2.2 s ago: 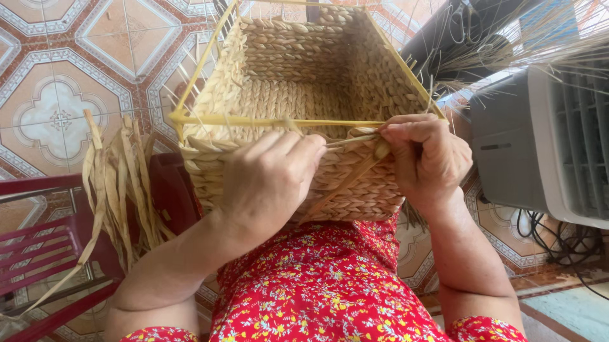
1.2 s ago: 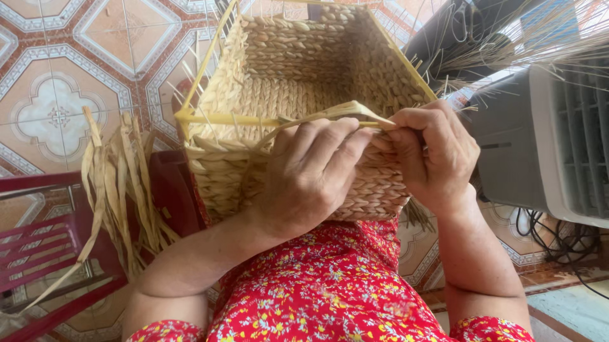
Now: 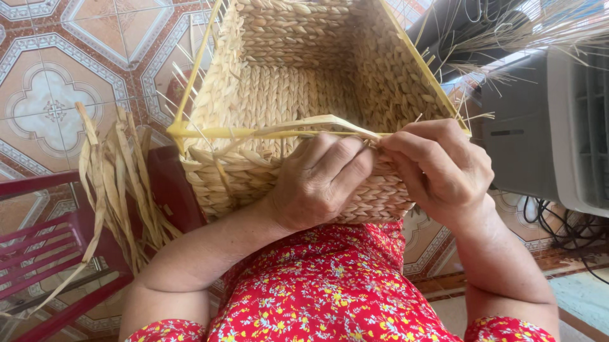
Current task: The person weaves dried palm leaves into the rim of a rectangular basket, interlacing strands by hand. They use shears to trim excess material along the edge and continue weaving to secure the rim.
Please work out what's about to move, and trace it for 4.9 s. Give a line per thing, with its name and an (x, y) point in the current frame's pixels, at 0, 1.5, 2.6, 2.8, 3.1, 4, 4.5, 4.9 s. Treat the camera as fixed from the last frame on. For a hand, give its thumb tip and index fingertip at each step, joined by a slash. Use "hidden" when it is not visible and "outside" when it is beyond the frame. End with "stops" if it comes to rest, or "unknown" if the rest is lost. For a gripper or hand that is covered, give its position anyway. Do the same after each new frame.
rectangular woven basket: (309, 109) (322, 108) (320, 109) (319, 110) (322, 112) (315, 123) (318, 109) (314, 111)
long dried palm leaf strand: (319, 122) (359, 190) (354, 144) (353, 141) (282, 153) (449, 185) (423, 182) (397, 192)
short dried palm leaf strand: (224, 179) hidden (382, 150) stops
left hand: (370, 165)/(373, 148) (390, 161)/(392, 142) (350, 153)/(341, 139) (345, 146)/(336, 144) (214, 180)/(209, 183) (410, 115)/(399, 102) (388, 124)/(374, 122) (386, 142)/(365, 130)
right hand: (392, 141)/(393, 135) (385, 127)/(361, 119) (370, 121)/(358, 120) (367, 124)/(351, 122) (443, 69)/(437, 52) outside/(606, 186) (474, 173)/(472, 167) (423, 149)/(435, 130)

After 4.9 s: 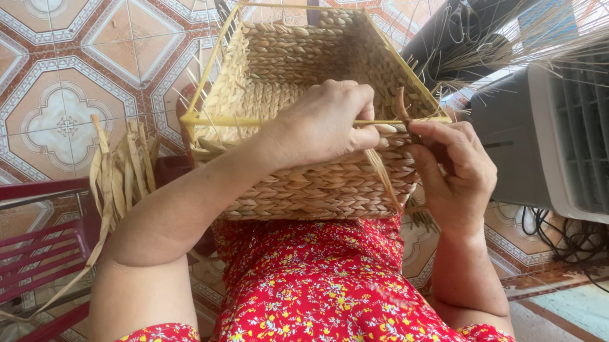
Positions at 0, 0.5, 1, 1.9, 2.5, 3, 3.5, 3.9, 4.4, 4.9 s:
long dried palm leaf strand: (385, 179) (360, 169) (347, 166) (363, 195) (364, 171) (399, 80) (413, 50) stops
short dried palm leaf strand: (371, 144) (371, 144) (371, 144) (371, 144) (371, 144) (371, 144) (363, 147) (355, 129) (372, 116) (372, 120)
left hand: (376, 139)/(356, 129) (366, 130)/(363, 125) (365, 134)/(366, 129) (374, 134)/(373, 126) (367, 138)/(377, 138) (363, 134)/(376, 134) (359, 161)/(366, 148) (357, 147)/(352, 136) (367, 157)/(384, 134) (374, 160)/(385, 142)
right hand: (410, 145)/(420, 125) (384, 152)/(383, 128) (377, 168)/(375, 133) (380, 127)/(366, 118) (391, 55)/(381, 59) (437, 10)/(430, 16) outside/(453, 0) (367, 117)/(348, 115) (387, 106)/(380, 97) (385, 120)/(370, 105)

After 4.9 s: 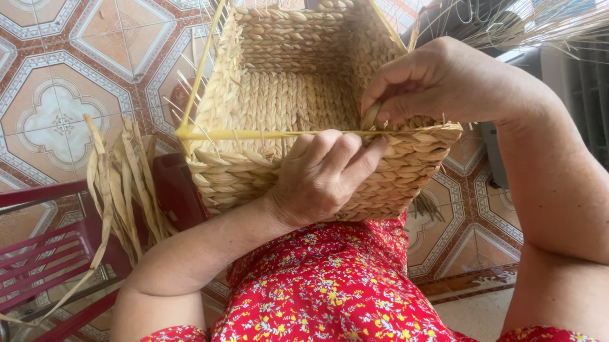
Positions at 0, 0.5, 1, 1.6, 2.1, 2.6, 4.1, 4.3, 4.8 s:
long dried palm leaf strand: (414, 36) (414, 36) (414, 36) (414, 36) (414, 36) (414, 36) (414, 36) (414, 36) (415, 72)
short dried palm leaf strand: (369, 116) (367, 113) (375, 120) (391, 147) (396, 147) (424, 149) (392, 133) (391, 131) (398, 116)
left hand: (372, 158)/(383, 139) (371, 159)/(381, 141) (386, 142)/(374, 129) (385, 147)/(374, 137) (385, 131)/(385, 120) (398, 129)/(386, 122) (382, 111)/(392, 116) (381, 112)/(394, 116) (382, 117)/(393, 114)
right hand: (384, 115)/(367, 99) (378, 121)/(370, 111) (383, 116)/(371, 112) (387, 137)/(388, 122) (401, 165)/(405, 158) (416, 152)/(441, 149) (387, 148)/(407, 128) (396, 137)/(412, 136) (425, 129)/(444, 115)

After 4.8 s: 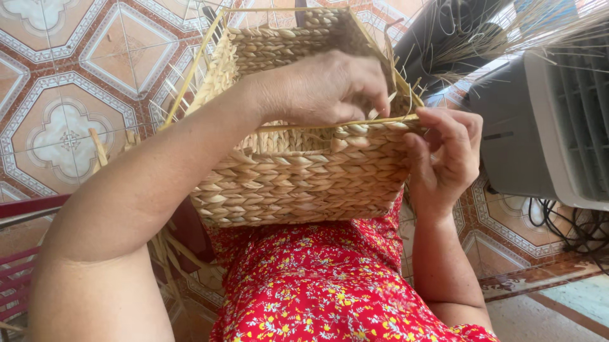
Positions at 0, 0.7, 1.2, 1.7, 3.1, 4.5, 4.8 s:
rectangular woven basket: (293, 119) (300, 114) (300, 97) (280, 112) (299, 111) stops
metal shears with dark handles: (455, 14) (455, 14) (455, 14) (439, 0) (446, 104) (425, 100) (478, 77)
long dried palm leaf strand: (392, 76) (357, 57) (328, 154) (328, 154) hidden hidden hidden
left hand: (365, 119)/(375, 116) (324, 107)/(323, 112) (315, 159)/(310, 124) (289, 181)/(286, 146) (408, 96)/(409, 89) (348, 74)/(349, 63) (335, 71)/(338, 64)
right hand: (406, 129)/(422, 115) (444, 106)/(438, 94) (452, 25)/(458, 10) (446, 19)/outside (459, 141)/(448, 89) (464, 113)/(438, 84) (448, 114)/(463, 67)

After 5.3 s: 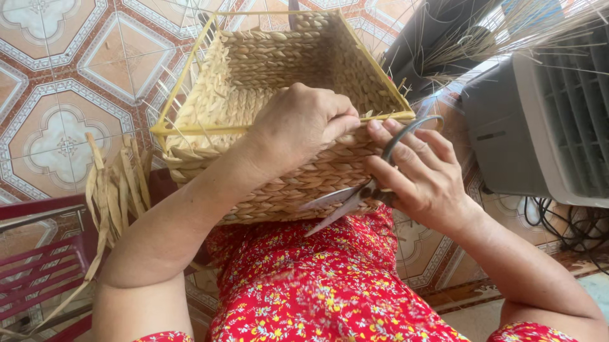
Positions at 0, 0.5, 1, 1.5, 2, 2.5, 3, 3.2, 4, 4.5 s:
rectangular woven basket: (285, 119) (286, 115) (284, 115) (284, 116) (285, 118) (272, 117) (276, 108) (278, 104) (282, 95) (273, 89)
metal shears with dark handles: (366, 191) (360, 183) (358, 182) (409, 192) (452, 174) (426, 159) (473, 107) (471, 120) (416, 88) (222, 102)
left hand: (359, 123)/(350, 122) (363, 127)/(350, 121) (376, 115)/(375, 101) (375, 107)/(379, 109) (367, 114)/(388, 93) (170, 17)/outside unknown
right hand: (372, 175)/(373, 155) (369, 175)/(362, 153) (369, 170)/(363, 151) (386, 182)/(402, 166) (423, 173)/(440, 155) (406, 172)/(417, 150) (451, 111)/(464, 97) (434, 124)/(459, 112) (389, 118)/(407, 88) (256, 125)/(220, 85)

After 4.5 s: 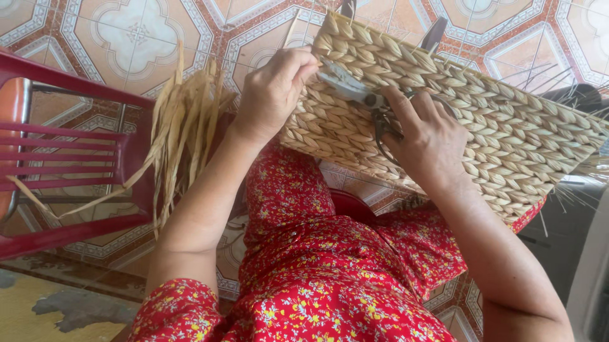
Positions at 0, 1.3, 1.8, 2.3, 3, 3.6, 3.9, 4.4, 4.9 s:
rectangular woven basket: (433, 119) (443, 128) (443, 128) (443, 128) (443, 128) (443, 128) (443, 128) (439, 137) (439, 144)
metal shears with dark handles: (371, 100) (399, 90) (383, 76) (432, 74) (413, 202) (493, 199) (484, 200) stops
thin pale stick: (422, 138) (422, 138) (422, 138) (422, 138) (422, 138) (422, 138) (389, 138) (428, 52) (396, 83)
left hand: (318, 61)/(311, 62) (330, 47)/(322, 52) (331, 44)/(319, 52) (272, 30)/(271, 29) (365, 185)/(354, 189) (463, 88)/(473, 59) (485, 52)/(483, 51) (473, 11)/(473, 32) outside/(445, 1)
right hand: (383, 136)/(387, 87) (406, 116)/(414, 74) (398, 104)/(397, 61) (427, 108)/(443, 73) (423, 225)/(424, 190) (473, 215)/(501, 193) (468, 213)/(501, 195) (464, 208)/(497, 191) (468, 212)/(498, 193)

